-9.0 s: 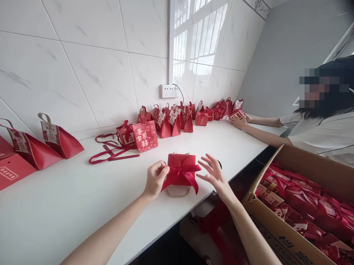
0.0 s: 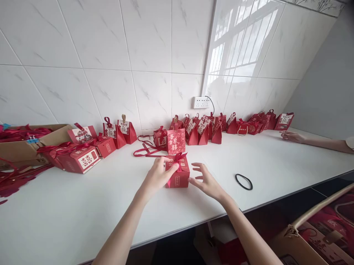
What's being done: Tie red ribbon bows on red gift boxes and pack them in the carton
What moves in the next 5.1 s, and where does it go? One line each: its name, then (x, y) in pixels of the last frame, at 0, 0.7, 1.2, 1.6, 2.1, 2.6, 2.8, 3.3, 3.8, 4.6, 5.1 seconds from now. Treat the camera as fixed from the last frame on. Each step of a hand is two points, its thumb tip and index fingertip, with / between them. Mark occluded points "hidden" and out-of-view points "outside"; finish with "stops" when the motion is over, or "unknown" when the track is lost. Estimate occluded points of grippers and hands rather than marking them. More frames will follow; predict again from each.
red gift box with ribbon bow and cream label: (178, 172) (201, 171) (204, 170) (207, 167) (198, 149) (190, 149) (193, 151) (197, 154) stops
left hand: (176, 163)/(172, 162) (194, 163)/(200, 161) (201, 159)/(198, 162) (201, 170)/(196, 177) (183, 147)/(180, 142) (189, 151)/(181, 140) (193, 152)/(183, 140) (194, 153)/(186, 142) (187, 149)/(185, 152) (187, 149)/(184, 152) (188, 148)/(184, 148)
right hand: (189, 177)/(191, 168) (206, 178)/(215, 156) (206, 176)/(213, 153) (208, 174)/(219, 155) (200, 159)/(206, 139) (202, 155)/(199, 141) (205, 148)/(204, 153) (205, 148)/(207, 152) (205, 147)/(207, 152) stops

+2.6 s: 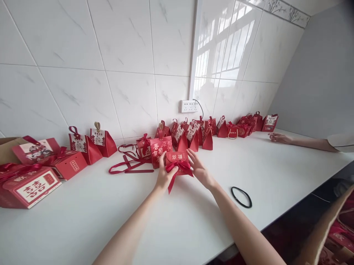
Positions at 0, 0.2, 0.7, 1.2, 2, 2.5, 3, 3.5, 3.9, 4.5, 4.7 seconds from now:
red gift box with ribbon bow and cream label: (178, 163) (181, 165) (185, 169) (183, 166) (183, 167) (184, 168) (182, 167) (184, 169) (185, 167) (193, 178) (212, 190)
left hand: (176, 166)/(166, 152) (181, 167)/(169, 152) (182, 169)/(172, 155) (173, 164)/(171, 168) (173, 164)/(170, 168) (175, 163)/(170, 162) (184, 168)/(174, 156) (185, 170)/(176, 157) (186, 170)/(177, 157) (185, 170)/(185, 162) (176, 167)/(183, 165)
right hand: (191, 171)/(187, 153) (195, 161)/(194, 168) (194, 162)/(198, 166) (194, 162)/(197, 166) (196, 160)/(198, 167) (195, 159)/(197, 166) (199, 156)/(196, 161) (224, 147)/(247, 138) unknown

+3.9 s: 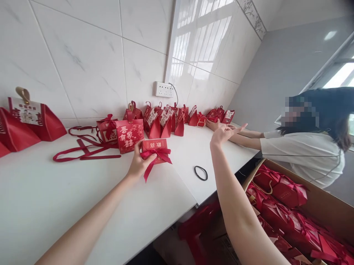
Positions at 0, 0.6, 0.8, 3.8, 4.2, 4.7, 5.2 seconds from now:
red gift box with ribbon bow and cream label: (155, 152) (163, 160) (178, 167) (324, 215) stops
left hand: (156, 154)/(147, 141) (155, 154)/(156, 146) (146, 151)/(153, 149) (161, 170)/(164, 171) (158, 173)/(163, 173) (157, 171)/(164, 170) (156, 170)/(163, 167)

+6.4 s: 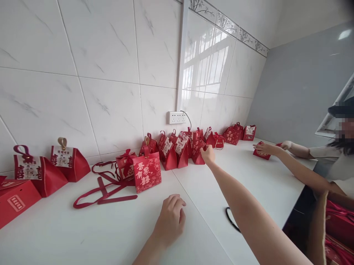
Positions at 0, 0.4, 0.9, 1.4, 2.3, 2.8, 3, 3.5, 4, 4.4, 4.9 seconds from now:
red floral gift box with gold characters and strap loop: (199, 152) (208, 161) (217, 215) outside outside outside outside outside outside outside outside
left hand: (178, 211)/(186, 209) (181, 207)/(184, 205) (187, 193)/(186, 177) (191, 225)/(189, 210) outside (219, 235)/(215, 233) (219, 230)/(211, 229) (225, 241)/(219, 242) (235, 251)/(232, 258) (237, 254)/(236, 256) (236, 248)/(227, 241)
right hand: (202, 148)/(204, 147) (216, 151)/(215, 150) (216, 185)/(208, 180) (227, 226)/(222, 238) outside unknown

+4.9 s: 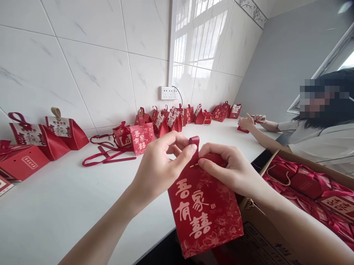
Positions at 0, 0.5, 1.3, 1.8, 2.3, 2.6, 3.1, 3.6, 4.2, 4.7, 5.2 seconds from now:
red floral gift box with gold characters and strap loop: (205, 205) (204, 202) (204, 197) (187, 180) (182, 172) (188, 186) (182, 197) (176, 193) (258, 199) outside (337, 225)
left hand: (197, 147)/(194, 149) (193, 156)/(191, 166) (196, 155)/(191, 164) (182, 147)/(179, 149) (170, 131)/(163, 121) (173, 135)/(169, 128) (175, 136)/(171, 138) (181, 137)/(176, 135) (215, 179)/(217, 182) (248, 220)/(262, 206) (240, 216)/(260, 205)
right hand: (198, 160)/(199, 168) (199, 154)/(199, 162) (202, 155)/(200, 162) (190, 158)/(193, 139) (195, 164)/(191, 168) (198, 161)/(188, 165) (194, 169)/(181, 168) (197, 187)/(191, 176) (289, 218)/(289, 213) outside outside

